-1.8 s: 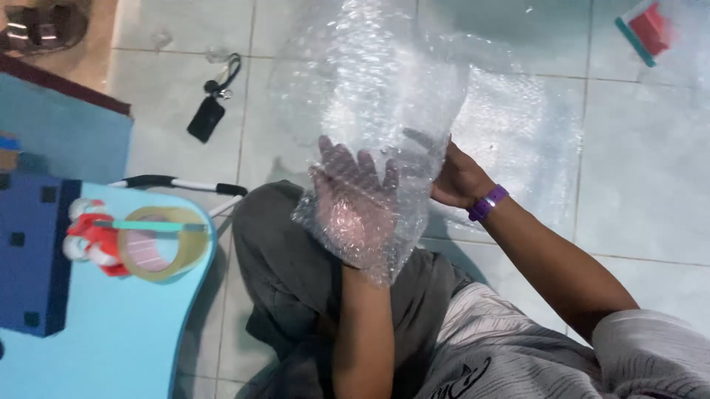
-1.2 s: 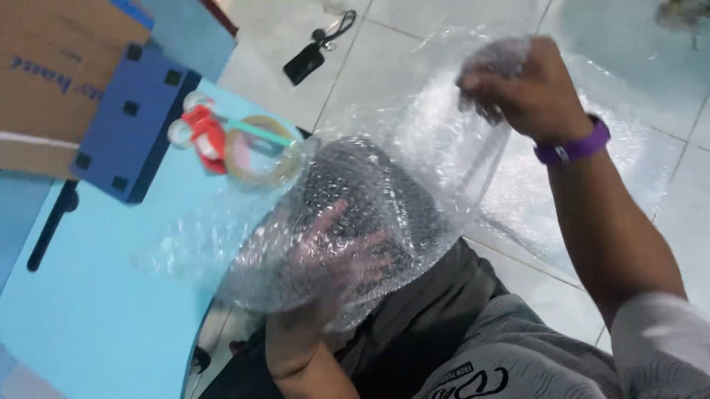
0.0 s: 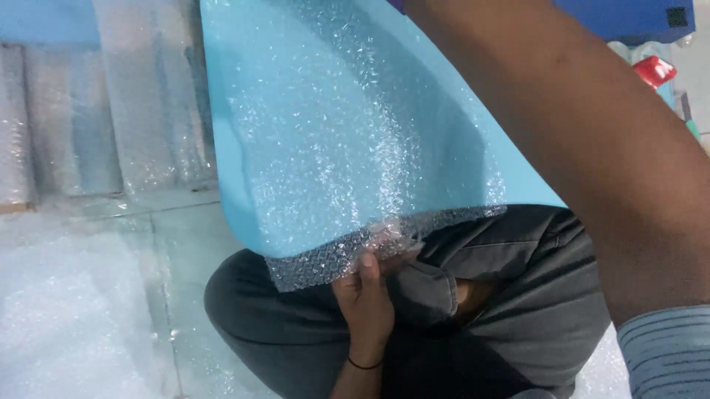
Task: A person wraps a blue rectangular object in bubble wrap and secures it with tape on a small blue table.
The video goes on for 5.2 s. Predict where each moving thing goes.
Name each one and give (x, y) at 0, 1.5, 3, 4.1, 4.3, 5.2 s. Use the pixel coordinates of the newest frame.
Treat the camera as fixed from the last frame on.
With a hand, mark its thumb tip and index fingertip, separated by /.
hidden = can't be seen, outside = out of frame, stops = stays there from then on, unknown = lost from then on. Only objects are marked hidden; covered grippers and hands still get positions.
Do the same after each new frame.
clear bubble wrap sheet: (355, 139) (395, 134) (487, 165) stops
blue rectangular mirror panel with black pads: (627, 13) (627, 13) (627, 13) outside outside outside
left hand: (367, 256)/(381, 288) (375, 181)/(329, 123) (499, 24)/outside outside outside outside

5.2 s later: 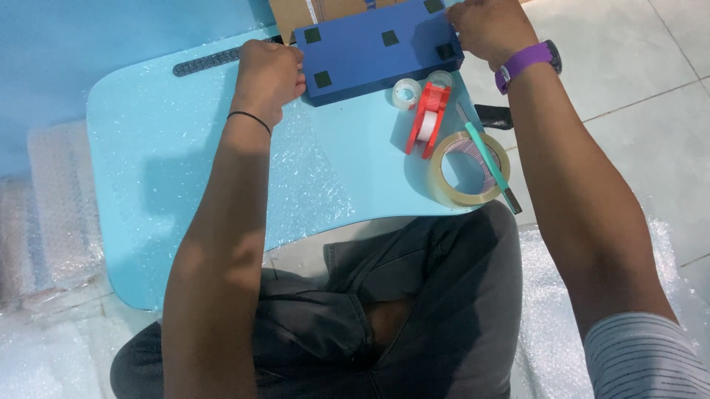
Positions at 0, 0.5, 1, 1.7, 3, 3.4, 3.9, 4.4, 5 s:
blue rectangular mirror panel with black pads: (377, 44) (382, 45) (380, 34) (383, 45) (386, 72) (393, 95) (391, 93) (392, 99) (387, 99)
left hand: (294, 52)/(302, 55) (296, 51)/(302, 57) (297, 51)/(305, 51) (306, 55)/(305, 58) (336, 134)/(308, 86) (343, 157)/(296, 98) (340, 154)/(287, 94) (346, 160)/(281, 93) (345, 170)/(282, 87)
right hand: (471, 68)/(477, 61) (480, 109)/(486, 102) (445, 26)/(454, 20) (442, 21)/(452, 13) (362, 135)/(332, 51) (349, 164)/(310, 82) (349, 153)/(317, 87) (356, 160)/(329, 95) (366, 164)/(329, 93)

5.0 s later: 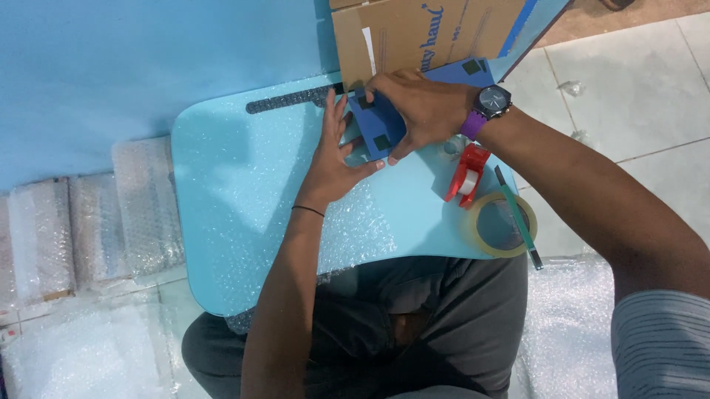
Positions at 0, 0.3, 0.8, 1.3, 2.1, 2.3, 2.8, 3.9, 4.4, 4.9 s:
blue rectangular mirror panel with black pads: (423, 109) (423, 108) (423, 109) (424, 108) (414, 110) (411, 114) (408, 122) (415, 113) (401, 118) (400, 116)
green utility knife: (518, 218) (518, 218) (518, 218) (518, 218) (518, 218) (518, 218) (518, 218) (518, 218) (518, 218) (509, 206)
left hand: (381, 169)/(333, 93) (382, 168)/(335, 89) (386, 168)/(334, 86) (383, 165)/(339, 86) (348, 130)/(343, 103) (349, 131)/(344, 100) (345, 133)/(337, 108) (344, 125)/(341, 101) (339, 136)/(337, 116) (346, 142)/(338, 128)
right hand: (400, 164)/(373, 99) (399, 162)/(374, 98) (398, 164)/(378, 97) (398, 163)/(380, 100) (394, 171)/(363, 99) (387, 175)/(349, 90) (389, 176)/(351, 104) (379, 164)/(355, 91) (501, 191)/(513, 168) (507, 190)/(505, 192)

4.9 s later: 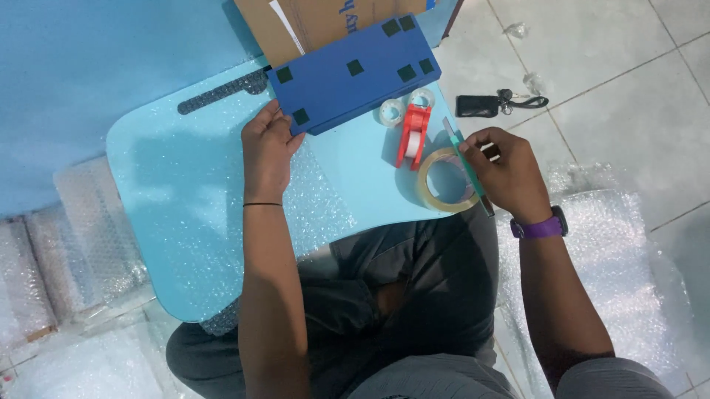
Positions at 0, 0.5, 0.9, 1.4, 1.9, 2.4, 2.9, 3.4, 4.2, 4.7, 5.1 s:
blue rectangular mirror panel with black pads: (345, 74) (347, 69) (346, 63) (343, 63) (342, 65) (343, 62) (344, 62) (348, 61) (351, 63) stops
green utility knife: (469, 167) (475, 148) (356, 171) (333, 159) (331, 156) (330, 155) (327, 157) (338, 168) (473, 176) (438, 172) (442, 177)
left hand: (287, 116)/(278, 98) (287, 123)/(286, 101) (294, 128)/(283, 102) (301, 134)/(284, 101) (302, 135)/(284, 101) (306, 133)/(284, 100) (305, 132)/(282, 100) (300, 126)/(287, 100) (299, 115)/(291, 102) (298, 117)/(291, 104) (292, 113)/(294, 104)
right hand: (468, 148)/(467, 149) (468, 139)/(469, 135) (352, 167)/(349, 177) (324, 151)/(321, 159) (322, 147)/(318, 156) (321, 137)/(316, 150) (317, 144)/(323, 162) (328, 153)/(326, 169) (466, 183)/(458, 166) (435, 185)/(429, 167) (457, 64)/(459, 51)

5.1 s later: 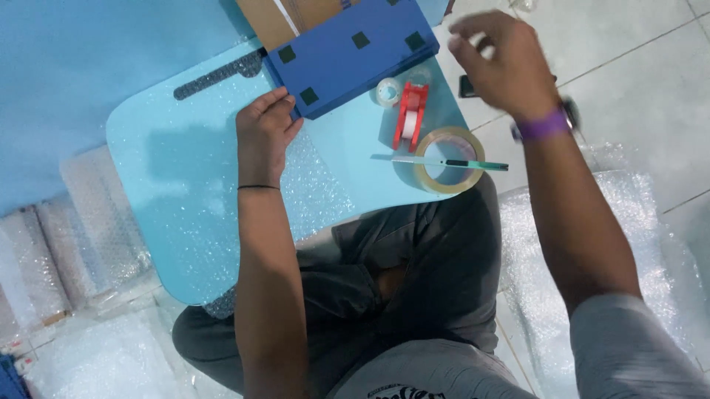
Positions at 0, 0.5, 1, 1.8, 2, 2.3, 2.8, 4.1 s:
blue rectangular mirror panel with black pads: (349, 48) (355, 53) (358, 54) (353, 53) (331, 50) (236, 119) (229, 208) (233, 218)
left hand: (286, 102)/(288, 91) (295, 101)/(294, 92) (301, 101)/(294, 90) (291, 95)/(286, 88) (259, 106)/(261, 92) (172, 197)/(171, 177) (189, 266)/(181, 254) (210, 271)/(184, 262)
right hand: (456, 48)/(458, 34) (427, 32)/(429, 27) (425, 37)/(433, 34) (428, 43)/(432, 32) (413, 36)/(422, 21) (329, 93)/(330, 80) (291, 186)/(292, 164) (292, 198)/(288, 178)

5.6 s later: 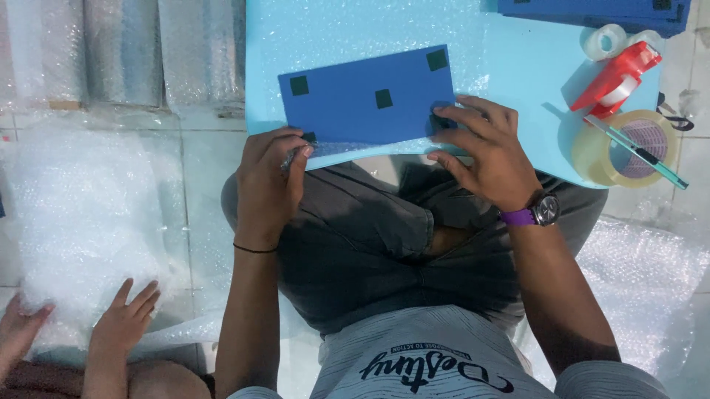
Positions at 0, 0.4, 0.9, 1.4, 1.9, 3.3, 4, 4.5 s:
clear bubble wrap sheet: (372, 50) (375, 49) (374, 58) (376, 61) (381, 59) (381, 69) (379, 73) (384, 89)
blue rectangular mirror panel with black pads: (369, 100) (371, 105) (369, 114) (369, 118) (371, 118) (377, 127) (389, 94) (405, 76)
left hand: (309, 147)/(306, 142) (299, 140)/(297, 129) (347, 175)/(342, 153) (348, 173)/(350, 163) (346, 181)/(352, 171) (342, 187)/(343, 181) (343, 184)/(343, 169) (378, 136)/(350, 89)
right hand: (431, 155)/(429, 138) (441, 158)/(438, 141) (439, 149)/(438, 149) (441, 157)/(442, 153) (410, 162)/(417, 98) (412, 178)/(394, 100) (440, 131)/(407, 77) (463, 96)/(414, 55)

